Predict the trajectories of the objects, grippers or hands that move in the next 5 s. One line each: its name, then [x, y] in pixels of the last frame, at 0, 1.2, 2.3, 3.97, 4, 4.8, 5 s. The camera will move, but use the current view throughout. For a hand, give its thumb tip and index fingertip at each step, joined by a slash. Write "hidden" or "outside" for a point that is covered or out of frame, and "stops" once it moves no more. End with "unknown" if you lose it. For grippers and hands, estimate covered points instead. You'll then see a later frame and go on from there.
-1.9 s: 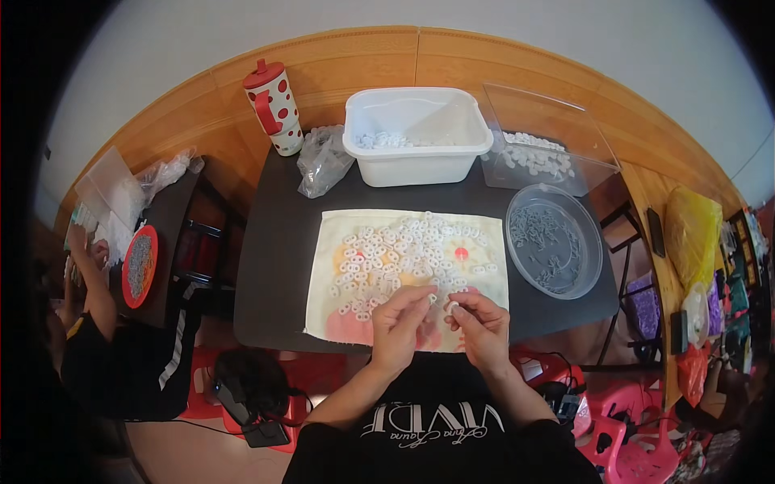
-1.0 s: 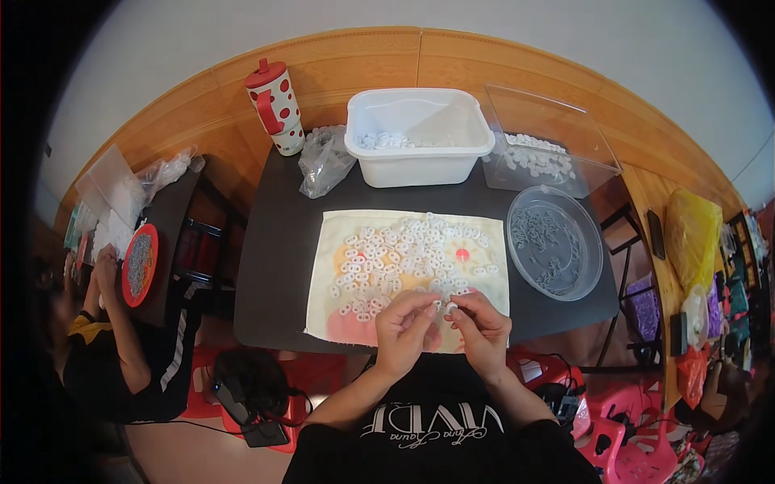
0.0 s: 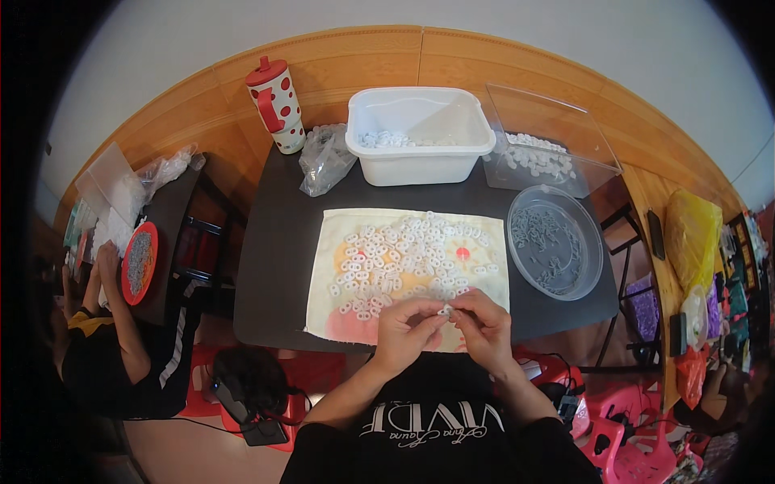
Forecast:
small white plastic link: [447, 310] [437, 316] [432, 320] hidden hidden [433, 321] [433, 324]
left hand: [439, 315]/[443, 308] [428, 321]/[439, 297] [424, 323]/[431, 307] [419, 326]/[437, 297] [419, 323]/[435, 296] [424, 319]/[431, 302] [424, 320]/[430, 304]
right hand: [456, 312]/[452, 302] [445, 318]/[442, 311] [449, 325]/[435, 316] [443, 335]/[432, 325] [441, 333]/[432, 323] [435, 331]/[432, 311] [433, 334]/[432, 313]

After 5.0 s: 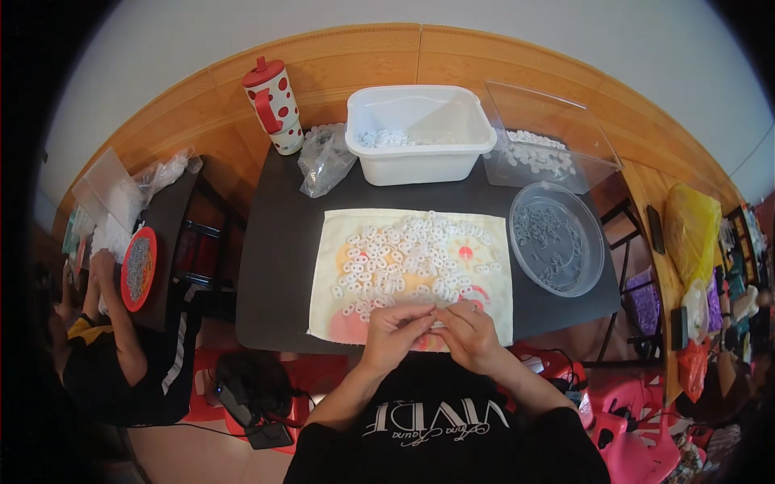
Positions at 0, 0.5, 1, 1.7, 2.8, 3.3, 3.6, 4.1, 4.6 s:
small white plastic link: [436, 322] [442, 317] [448, 312] hidden hidden hidden hidden hidden hidden
small white plastic link: [438, 323] [444, 318] [451, 313] hidden hidden hidden hidden hidden hidden
left hand: [429, 319]/[434, 304] [428, 322]/[432, 310] [428, 322]/[434, 309] [416, 317]/[419, 304] [415, 320]/[418, 308] [422, 316]/[425, 310] [428, 320]/[430, 311] [431, 314]/[434, 306] [430, 309]/[435, 295]
right hand: [438, 333]/[437, 312] [441, 334]/[435, 314] [453, 322]/[451, 308] [454, 274]/[450, 264] [415, 275]/[418, 268] [432, 314]/[436, 306] [552, 244]/[550, 237] [533, 254]/[534, 251] [507, 277]/[502, 273]

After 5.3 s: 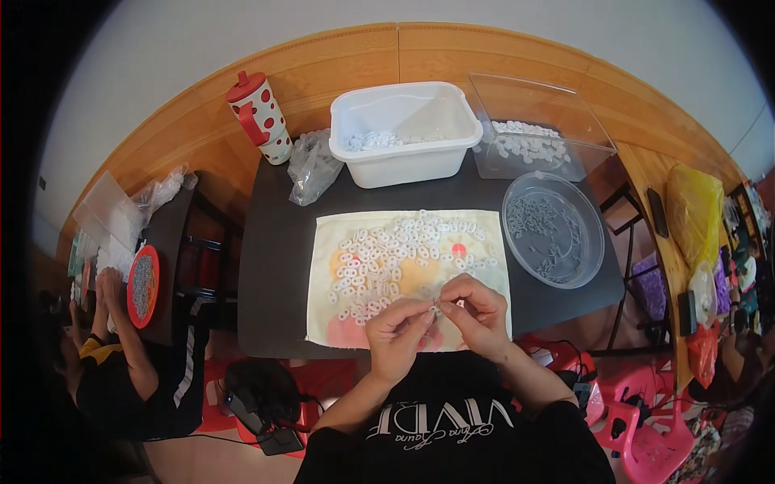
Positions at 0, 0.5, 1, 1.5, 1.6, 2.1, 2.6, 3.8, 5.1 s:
small white plastic link: [434, 310] [429, 311] [429, 310] [432, 311] [431, 311] [415, 312] [417, 310] [426, 312] [436, 321]
small white plastic link: hidden hidden hidden hidden hidden hidden [428, 289] [428, 301] [438, 320]
left hand: [430, 318]/[432, 305] [426, 316]/[427, 308] [424, 315]/[427, 307] [430, 317]/[431, 308] [430, 317]/[431, 308] [410, 318]/[411, 307] [414, 315]/[415, 302] [426, 321]/[423, 297] [430, 328]/[439, 304]
right hand: [443, 308]/[442, 300] [443, 313]/[439, 308] [449, 298]/[444, 286] [437, 304]/[433, 296] [438, 304]/[434, 297] [452, 285]/[449, 280] [434, 294]/[432, 288] [435, 302]/[430, 296] [455, 323]/[441, 317]

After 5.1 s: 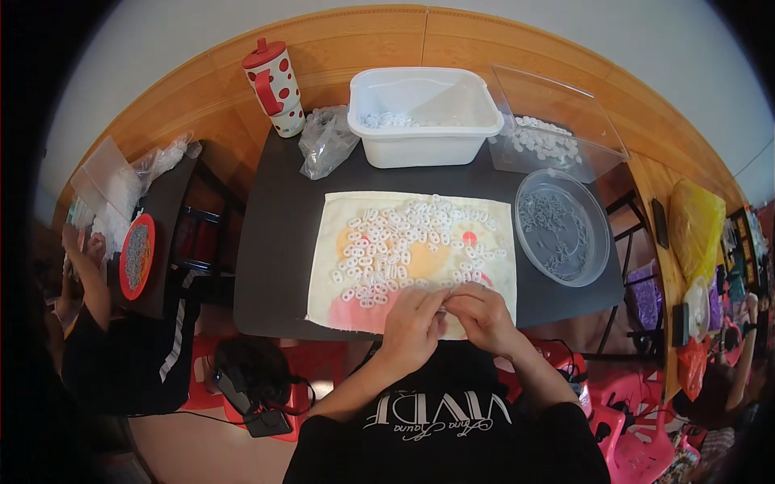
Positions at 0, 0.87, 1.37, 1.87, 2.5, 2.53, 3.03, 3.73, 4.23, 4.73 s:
left hand: [434, 315]/[446, 292] [432, 314]/[442, 296] [432, 317]/[435, 309] [429, 320]/[435, 313] [427, 324]/[434, 316] [427, 324]/[433, 316] [438, 323]/[441, 302] [447, 317]/[448, 299] [446, 320]/[447, 309] [439, 318]/[441, 308]
right hand: [460, 312]/[447, 305] [460, 316]/[446, 307] [451, 324]/[444, 318] [452, 326]/[443, 321] [450, 331]/[444, 325] [450, 331]/[444, 326] [485, 285]/[484, 281] [462, 287]/[454, 274] [438, 248]/[440, 244] [426, 248]/[427, 242]

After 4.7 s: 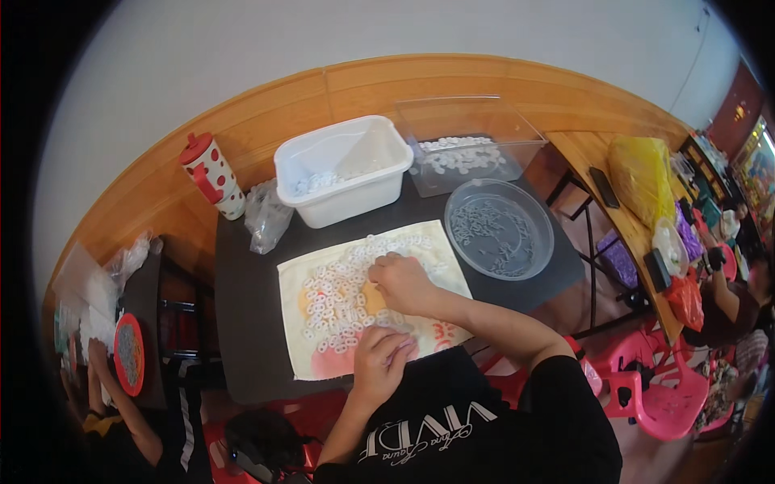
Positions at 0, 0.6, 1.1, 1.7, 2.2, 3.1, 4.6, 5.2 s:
small white plastic link: hidden hidden hidden hidden hidden [401, 307] [404, 316] [401, 323]
left hand: [407, 346]/[405, 336] [396, 334]/[398, 324] [410, 331]/[409, 317] [405, 333]/[403, 316] [406, 335]/[405, 317] [396, 332]/[388, 313] [399, 335]/[395, 314] [396, 333]/[394, 316]
right hand: [378, 288]/[378, 282] [476, 251]/[474, 244] [498, 235]/[495, 231] [417, 322]/[413, 318] [418, 325]/[414, 324] [414, 308]/[409, 300] [411, 314]/[408, 311] [411, 322]/[408, 319]

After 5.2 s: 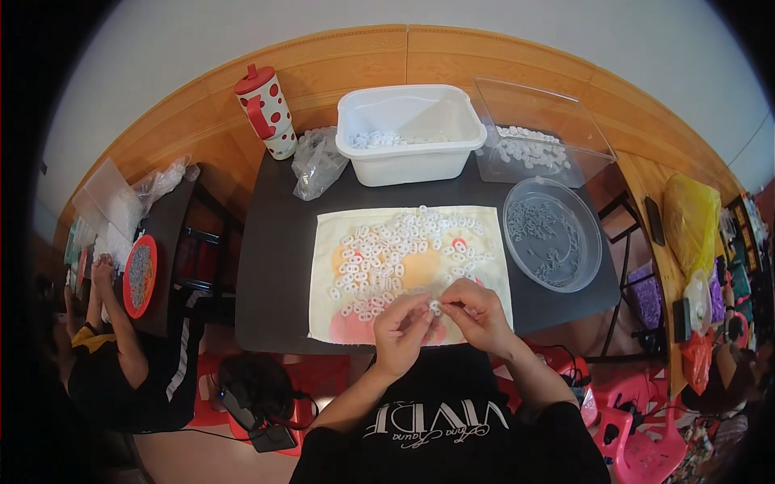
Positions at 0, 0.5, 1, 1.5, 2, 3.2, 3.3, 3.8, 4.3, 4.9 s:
left hand: [427, 314]/[430, 296] [434, 315]/[436, 298] [430, 319]/[440, 300] [426, 322]/[440, 302] [424, 327]/[440, 304] [422, 322]/[438, 304] [424, 323]/[440, 299] [417, 327]/[442, 299] [442, 337]/[455, 299] [439, 338]/[459, 311]
right hand: [445, 307]/[443, 303] [449, 310]/[446, 306] [451, 316]/[443, 311] [451, 320]/[444, 316] [450, 330]/[443, 325] [448, 332]/[442, 324] [446, 331]/[440, 322] [443, 334]/[442, 318] [440, 337]/[442, 322] [440, 346]/[447, 343]

